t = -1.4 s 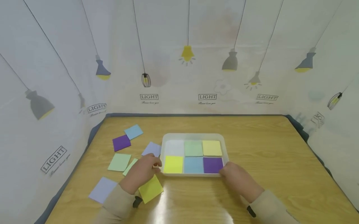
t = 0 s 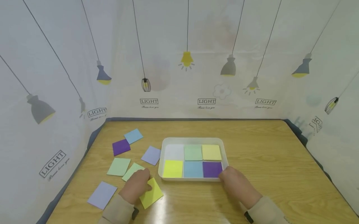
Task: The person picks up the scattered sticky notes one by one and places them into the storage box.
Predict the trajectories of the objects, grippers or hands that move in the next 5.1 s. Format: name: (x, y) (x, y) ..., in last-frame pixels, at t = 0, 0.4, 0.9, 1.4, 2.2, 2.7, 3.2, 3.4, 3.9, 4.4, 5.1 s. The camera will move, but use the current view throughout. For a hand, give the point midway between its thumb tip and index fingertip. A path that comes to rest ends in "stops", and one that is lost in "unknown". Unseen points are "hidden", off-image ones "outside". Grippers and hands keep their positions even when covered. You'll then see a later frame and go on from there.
bright yellow sticky note pad: (150, 194) (150, 195) (150, 196) (151, 194) (155, 178) (161, 167) (168, 166) (169, 166) (171, 166) (173, 168) (174, 169)
left hand: (152, 181) (152, 182) (153, 180) (155, 180) (161, 165) (168, 156) (174, 153) (174, 154) (177, 155) (178, 158) (179, 161)

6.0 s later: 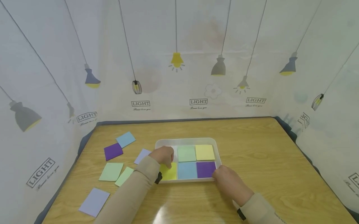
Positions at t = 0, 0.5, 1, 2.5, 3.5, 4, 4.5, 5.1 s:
lavender sticky note pad: (142, 156) (142, 156) hidden (144, 158) (144, 157) (145, 154) (145, 150) (157, 150)
left hand: (171, 162) (167, 157) (160, 154) (143, 153) (144, 150) (145, 146) (146, 142) (157, 142)

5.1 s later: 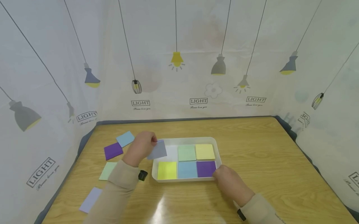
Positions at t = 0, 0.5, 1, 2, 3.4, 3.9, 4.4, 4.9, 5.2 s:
lavender sticky note pad: (157, 150) (168, 150) (168, 152) stops
left hand: (157, 141) (169, 142) (170, 142) (170, 141) (169, 143) (166, 146) (157, 153) (144, 165) (141, 171)

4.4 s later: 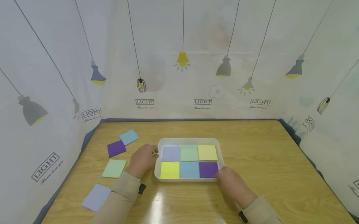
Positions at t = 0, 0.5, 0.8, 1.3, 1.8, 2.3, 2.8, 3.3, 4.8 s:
light green sticky note pad: (131, 175) (131, 175) (131, 175) (132, 178) (132, 178) (132, 176) (135, 171) (147, 162) (188, 152)
left hand: (160, 153) (146, 164) (144, 170) (144, 169) (142, 168) (142, 164) (144, 160) (156, 150) (191, 142)

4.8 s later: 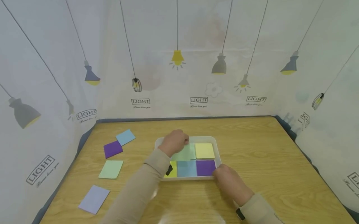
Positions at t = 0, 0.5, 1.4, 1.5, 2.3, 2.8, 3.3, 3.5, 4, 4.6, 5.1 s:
left hand: (188, 141) (192, 142) (192, 143) (192, 143) (185, 140) (177, 141) (169, 143) (164, 144) (156, 148) (136, 155) (126, 160)

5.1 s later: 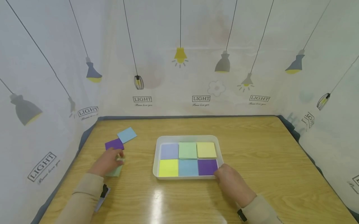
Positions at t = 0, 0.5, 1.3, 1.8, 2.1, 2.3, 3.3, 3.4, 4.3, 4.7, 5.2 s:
light green sticky note pad: (115, 170) (114, 169) (113, 168) (125, 161) (130, 157) (135, 154) (161, 146) (163, 147) (188, 151) stops
left hand: (127, 158) (126, 158) (124, 155) (133, 148) (138, 145) (141, 143) (167, 136) (170, 136) (192, 141) stops

